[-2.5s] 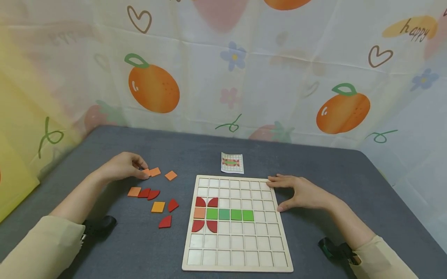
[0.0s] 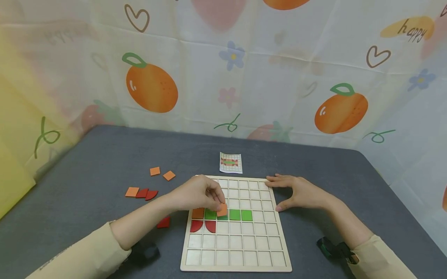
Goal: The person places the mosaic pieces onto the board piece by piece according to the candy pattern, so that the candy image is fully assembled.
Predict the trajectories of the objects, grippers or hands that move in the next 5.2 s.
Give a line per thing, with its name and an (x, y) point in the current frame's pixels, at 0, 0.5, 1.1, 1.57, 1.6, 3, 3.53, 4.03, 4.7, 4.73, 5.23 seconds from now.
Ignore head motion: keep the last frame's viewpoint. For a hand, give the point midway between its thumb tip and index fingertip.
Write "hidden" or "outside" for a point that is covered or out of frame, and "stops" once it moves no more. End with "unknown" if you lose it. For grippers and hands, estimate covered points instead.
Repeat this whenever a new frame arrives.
orange square tile: (221, 210) (223, 223) (223, 227) stops
left hand: (217, 206) (218, 221) (218, 224) (219, 226) (219, 226) (158, 158) (157, 167) stops

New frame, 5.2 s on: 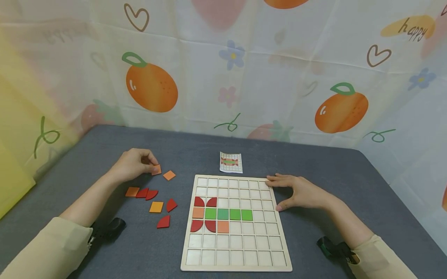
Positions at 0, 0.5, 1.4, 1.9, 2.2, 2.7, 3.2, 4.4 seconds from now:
orange square tile: (156, 170) (172, 168) (220, 209) (235, 222) (236, 226) stops
left hand: (156, 168) (171, 167) (218, 207) (231, 218) (233, 222) (232, 224) (233, 223) (173, 163)

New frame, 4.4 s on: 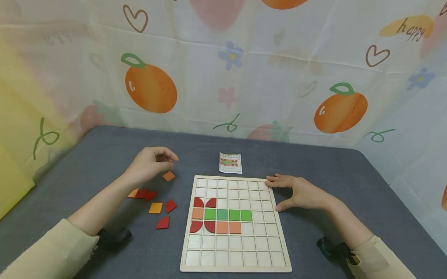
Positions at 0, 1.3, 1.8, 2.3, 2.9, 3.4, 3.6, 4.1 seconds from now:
orange square tile: (168, 176) (169, 177) (170, 175) (179, 175) (202, 182) (219, 195) (222, 201) (223, 203)
left hand: (172, 163) (166, 175) (168, 175) (176, 173) (200, 180) (216, 193) (219, 197) (220, 200)

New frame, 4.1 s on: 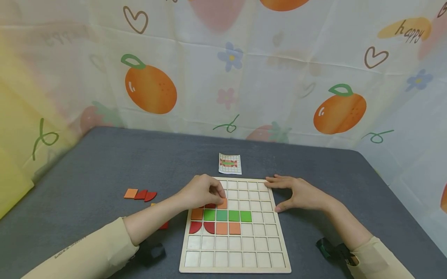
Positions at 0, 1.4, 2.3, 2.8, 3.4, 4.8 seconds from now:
orange square tile: (131, 194) (131, 194) (131, 194) (131, 193) (129, 191) (163, 183)
left hand: (220, 201) (198, 185) (131, 193) (129, 193) (125, 193) (164, 183)

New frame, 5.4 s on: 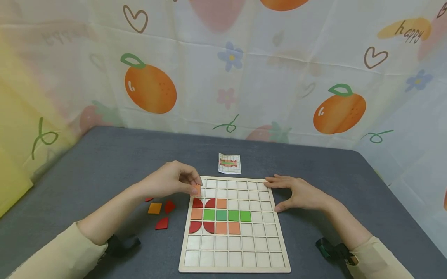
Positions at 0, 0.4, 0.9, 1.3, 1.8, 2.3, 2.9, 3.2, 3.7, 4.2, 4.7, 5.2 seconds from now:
orange square tile: (196, 190) (213, 191) (234, 191) (233, 202) stops
left hand: (195, 190) (211, 189) (230, 188) (231, 199) (232, 202) (232, 202) (218, 183) (196, 180) (166, 183) (146, 190) (140, 193) (139, 194)

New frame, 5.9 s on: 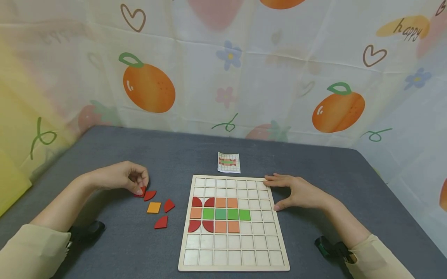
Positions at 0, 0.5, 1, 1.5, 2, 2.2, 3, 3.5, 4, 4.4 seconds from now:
red quarter-circle tile: (140, 191) (149, 184) (181, 179) (214, 185) (239, 195) (245, 202) stops
left hand: (140, 190) (151, 182) (180, 178) (211, 184) (235, 194) (241, 200) (241, 203) (241, 201) (220, 186) (170, 192)

